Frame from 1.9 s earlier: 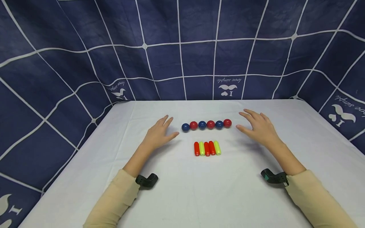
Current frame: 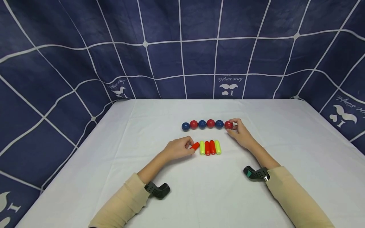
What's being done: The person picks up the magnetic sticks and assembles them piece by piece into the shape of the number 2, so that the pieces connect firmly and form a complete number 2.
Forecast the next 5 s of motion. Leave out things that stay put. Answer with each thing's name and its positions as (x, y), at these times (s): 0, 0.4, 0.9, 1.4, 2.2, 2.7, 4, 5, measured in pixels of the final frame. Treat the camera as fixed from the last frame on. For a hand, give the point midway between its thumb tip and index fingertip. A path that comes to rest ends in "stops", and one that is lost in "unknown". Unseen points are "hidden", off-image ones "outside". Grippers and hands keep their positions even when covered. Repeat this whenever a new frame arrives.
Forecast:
red magnetic stick: (195, 147) (194, 143) (192, 137) (197, 134) (205, 133) (206, 134) stops
red magnetic ball: (229, 125) (229, 127) (228, 128) (220, 130) (218, 132) (217, 133) (220, 132) (221, 133)
left hand: (191, 150) (190, 146) (189, 140) (193, 134) (202, 133) (203, 134) (187, 123) (194, 126)
right hand: (228, 126) (229, 126) (227, 126) (216, 128) (216, 132) (215, 132) (219, 132) (218, 133)

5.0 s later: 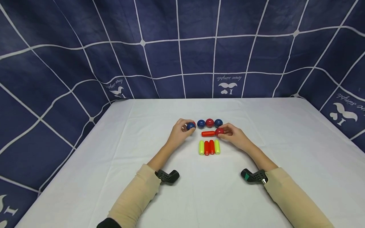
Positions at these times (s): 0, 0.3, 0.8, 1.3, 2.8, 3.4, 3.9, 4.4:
blue magnetic ball: (191, 126) (195, 130) (197, 131) (198, 133) stops
red magnetic stick: (206, 148) (206, 148) (206, 148) (206, 148) (193, 151) (176, 141) stops
red magnetic stick: (212, 147) (212, 147) (212, 147) (212, 147) (198, 151) (179, 140) stops
yellow-green magnetic stick: (217, 147) (217, 147) (217, 147) (217, 147) (204, 151) (185, 139) (186, 139) (192, 143)
left hand: (192, 126) (196, 130) (196, 130) (198, 133) (204, 153) (184, 143) (184, 143) (191, 145)

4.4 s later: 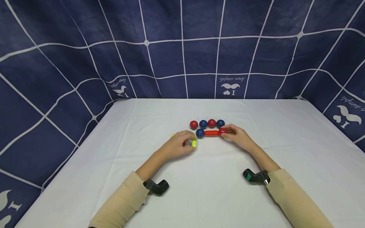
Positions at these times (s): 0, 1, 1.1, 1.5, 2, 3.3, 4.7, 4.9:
yellow-green magnetic stick: (194, 143) (222, 146) (223, 145) (224, 143) stops
red magnetic ball: (194, 125) (194, 125) (194, 125) (194, 125) (194, 125) (192, 125) (222, 156) (222, 155)
left hand: (193, 145) (223, 150) (223, 150) (224, 150) (225, 148) (191, 125) (223, 156) (223, 156)

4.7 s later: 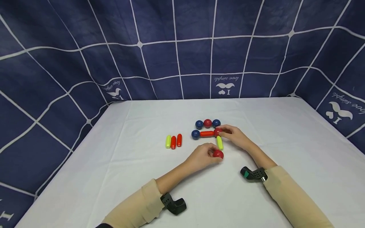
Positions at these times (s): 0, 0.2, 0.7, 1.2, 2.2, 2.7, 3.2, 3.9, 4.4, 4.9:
red magnetic stick: (179, 140) (179, 140) (179, 140) (179, 140) (179, 140) (179, 140) (180, 139) (189, 133) (208, 147) (210, 154)
left hand: (219, 156) (219, 156) (220, 156) (221, 155) (204, 141) (177, 135) (177, 142) (188, 137) (208, 151) (209, 159)

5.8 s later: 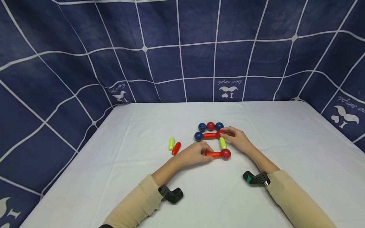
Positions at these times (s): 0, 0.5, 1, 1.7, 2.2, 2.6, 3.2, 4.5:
blue magnetic ball: (202, 127) (202, 127) (202, 127) (202, 126) (201, 127) (202, 122) (197, 147) (198, 152)
left hand: (212, 158) (212, 158) (204, 137) (202, 124) (202, 126) (202, 120) (198, 146) (197, 153)
right hand: (219, 133) (219, 133) (219, 133) (219, 132) (219, 133) (219, 133) (219, 133) (212, 158)

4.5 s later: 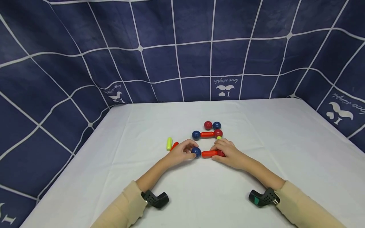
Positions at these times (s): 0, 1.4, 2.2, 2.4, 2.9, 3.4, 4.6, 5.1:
red magnetic stick: (175, 146) (173, 150) (183, 152) (184, 156) (195, 166) (196, 165) stops
left hand: (195, 153) (174, 143) (180, 154) (183, 159) (193, 168) (195, 167) (196, 150) (201, 151)

